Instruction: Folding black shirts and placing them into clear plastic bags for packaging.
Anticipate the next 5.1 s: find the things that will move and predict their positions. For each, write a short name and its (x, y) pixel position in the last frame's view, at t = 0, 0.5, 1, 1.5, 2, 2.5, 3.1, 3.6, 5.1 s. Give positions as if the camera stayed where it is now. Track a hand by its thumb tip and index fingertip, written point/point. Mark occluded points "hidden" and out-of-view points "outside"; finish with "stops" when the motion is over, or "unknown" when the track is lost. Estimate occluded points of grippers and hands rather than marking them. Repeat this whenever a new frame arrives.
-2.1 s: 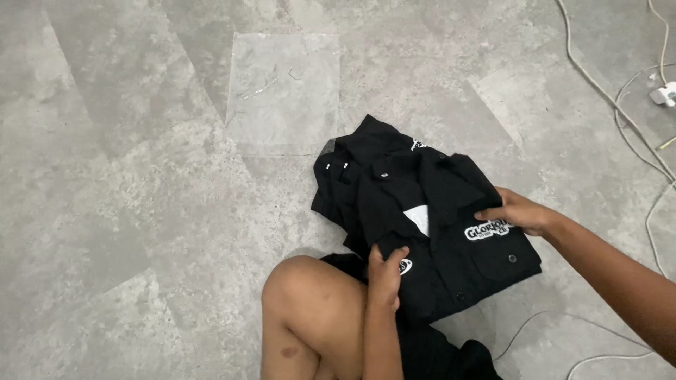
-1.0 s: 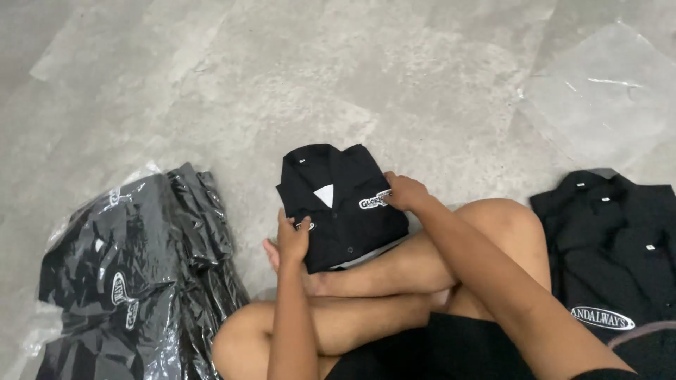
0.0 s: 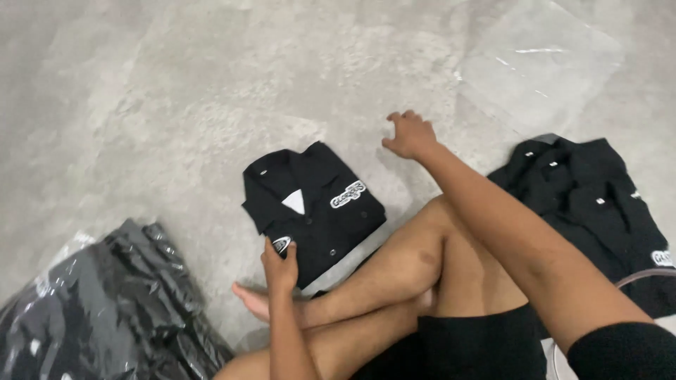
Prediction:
folded black collared shirt: (312, 214) (303, 217) (305, 215) (326, 199) (324, 200) (324, 200) (324, 200) (324, 200) (388, 173)
clear plastic bag: (541, 70) (541, 70) (532, 71) (455, 64) (307, 121) (300, 173) (274, 186) (268, 189) (254, 208)
left hand: (292, 242)/(267, 238) (283, 248)/(263, 243) (289, 248)/(266, 243) (309, 235)/(293, 228) (244, 234)/(255, 227) (265, 233)/(265, 226) (285, 243)/(288, 245) (282, 258)/(264, 227) (358, 232)/(349, 232)
right hand: (380, 139)/(390, 119) (557, 119)/(577, 118) (564, 115)/(570, 116) (439, 104)/(442, 101) (317, 172)/(315, 159) (320, 221)/(315, 212) (316, 189)/(324, 174) (318, 169)/(318, 164) (359, 194)/(365, 155)

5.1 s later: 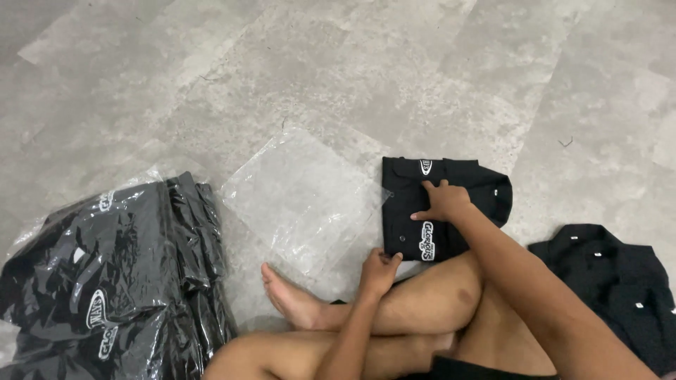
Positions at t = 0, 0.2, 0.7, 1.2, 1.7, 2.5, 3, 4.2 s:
folded black collared shirt: (444, 208) (442, 204) (449, 213) (439, 218) (428, 228) (429, 221) (426, 212) (417, 213)
clear plastic bag: (304, 201) (304, 201) (304, 201) (304, 201) (304, 201) (304, 201) (297, 195) (289, 190)
left hand: (400, 253)/(386, 251) (395, 249)/(384, 250) (399, 251)/(394, 254) (390, 246)/(387, 230) (379, 246)/(380, 229) (379, 232)/(365, 216) (339, 259)/(330, 238) (326, 239)/(328, 238)
right hand: (411, 218)/(425, 185) (418, 182)/(424, 154) (429, 191)/(430, 179) (423, 202)/(418, 182) (420, 225)/(411, 204) (416, 235)/(412, 204) (419, 216)/(419, 190) (412, 220)/(405, 191)

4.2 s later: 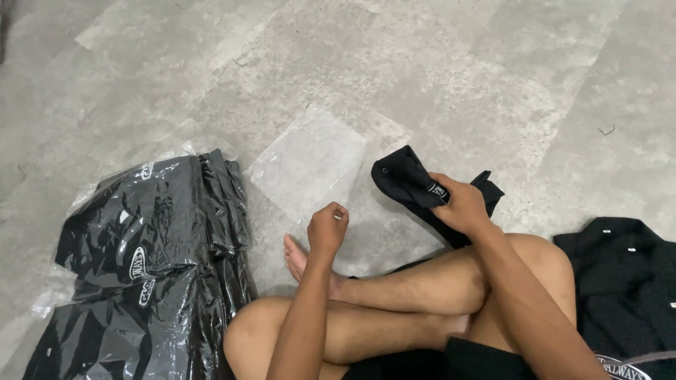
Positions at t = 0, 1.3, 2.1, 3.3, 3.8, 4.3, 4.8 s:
folded black collared shirt: (435, 196) (393, 187) (401, 205) (394, 207) (366, 198) (358, 189) (352, 182)
clear plastic bag: (312, 171) (305, 179) (316, 170) (309, 177) (314, 158) (313, 148) (314, 150)
left hand: (344, 218)/(346, 217) (351, 228)/(346, 230) (347, 229)/(344, 224) (342, 198)/(339, 200) (341, 198)/(339, 197) (348, 196)/(344, 197) (352, 194)/(352, 193)
right hand: (429, 203)/(424, 174) (397, 191)/(393, 164) (392, 213)/(379, 195) (378, 210)/(371, 182) (352, 200)/(348, 173) (344, 185)/(340, 162) (341, 181)/(337, 171)

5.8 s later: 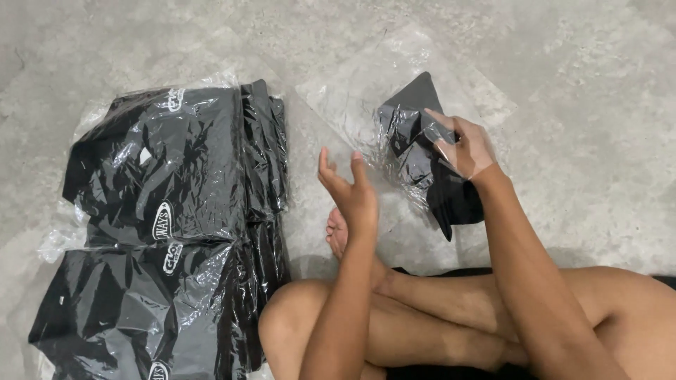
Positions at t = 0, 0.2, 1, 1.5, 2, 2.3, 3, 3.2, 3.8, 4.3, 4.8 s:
folded black collared shirt: (431, 156) (426, 156) (423, 144) (421, 142) (423, 142) (426, 142) (426, 140) (426, 138) (442, 154) stops
clear plastic bag: (404, 114) (405, 118) (416, 128) (422, 133) (424, 135) (426, 135) (421, 140) (421, 137) (432, 152) (431, 151) (425, 159)
left hand: (359, 156)/(325, 150) (378, 154)/(384, 163) (398, 153)/(405, 171) (377, 159)/(375, 173) (390, 165)/(374, 173) (394, 169)/(373, 172) (397, 164)/(365, 161) (403, 174)/(367, 163) (423, 203)/(394, 207) (396, 166)/(380, 173) (379, 156)/(348, 144)
right hand: (428, 144)/(433, 128) (430, 145)/(428, 121) (423, 121)/(421, 93) (413, 120)/(430, 89) (418, 147)/(429, 112) (404, 152)/(414, 118) (435, 180)/(452, 143) (457, 211)/(465, 169) (494, 191)/(518, 178) (489, 174)/(502, 155) (481, 179)/(502, 166)

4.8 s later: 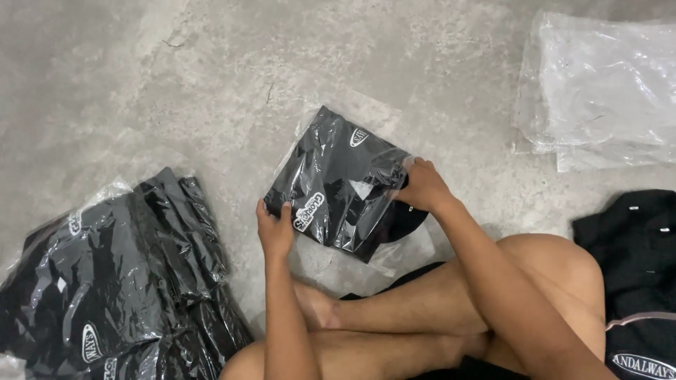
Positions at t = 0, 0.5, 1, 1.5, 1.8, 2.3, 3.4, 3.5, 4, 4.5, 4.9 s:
folded black collared shirt: (346, 185) (355, 194) (353, 201) (410, 203) (466, 187) (469, 195) (474, 203) (476, 198) (516, 185) (521, 180) (516, 183)
clear plastic bag: (342, 185) (346, 194) (339, 199) (310, 196) (313, 189) (318, 186) (318, 186) (318, 186) (325, 186) (331, 151) (327, 135)
left hand: (287, 203)/(260, 200) (269, 211)/(269, 216) (262, 213)/(267, 214) (233, 227)/(235, 225) (227, 226)/(225, 221) (420, 253)/(406, 254) (418, 183)/(416, 188) (392, 185)/(399, 192) (344, 145)/(355, 122) (314, 106)/(314, 97) (300, 207)/(301, 203)
right hand: (379, 196)/(399, 173) (393, 193)/(401, 181) (385, 208)/(396, 175) (441, 185)/(429, 158) (490, 177)/(491, 139) (457, 172)/(454, 154) (446, 233)/(440, 176) (447, 212)/(443, 169) (490, 182)/(493, 145) (492, 181)/(490, 145) (485, 183)/(487, 146)

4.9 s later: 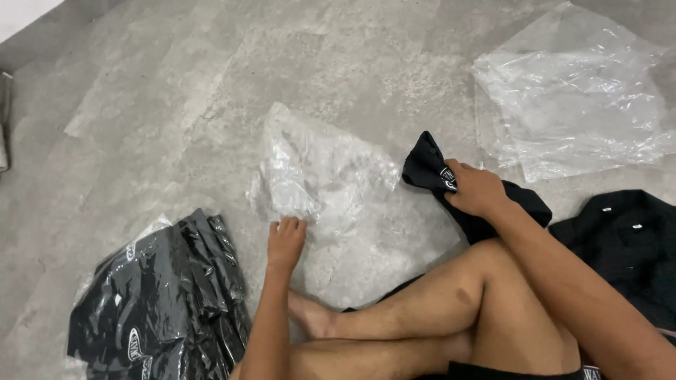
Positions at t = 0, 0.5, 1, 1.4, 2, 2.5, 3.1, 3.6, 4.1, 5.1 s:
folded black collared shirt: (473, 193) (468, 195) (418, 229) (388, 223) (393, 222) (372, 224) (370, 225) (372, 236) (374, 231) (365, 219)
clear plastic bag: (320, 171) (311, 208) (300, 205) (292, 203) (297, 198) (304, 194) (305, 216) (304, 239) (297, 231) (314, 189)
left hand: (301, 232)/(301, 228) (372, 263)/(353, 242) (327, 241)/(328, 240) (318, 238)/(318, 235) (336, 237)/(339, 234) (347, 241)/(353, 238) (354, 245)/(360, 244) (374, 268)/(369, 261) (357, 259)/(345, 249) (323, 238)/(300, 229)
right hand: (446, 195)/(445, 165) (448, 201)/(443, 171) (421, 238)/(397, 219) (385, 231)/(366, 210) (372, 226)/(362, 205) (359, 220)/(358, 204) (356, 224)/(356, 209) (358, 241)/(356, 221) (359, 249)/(362, 221) (358, 227)/(356, 202)

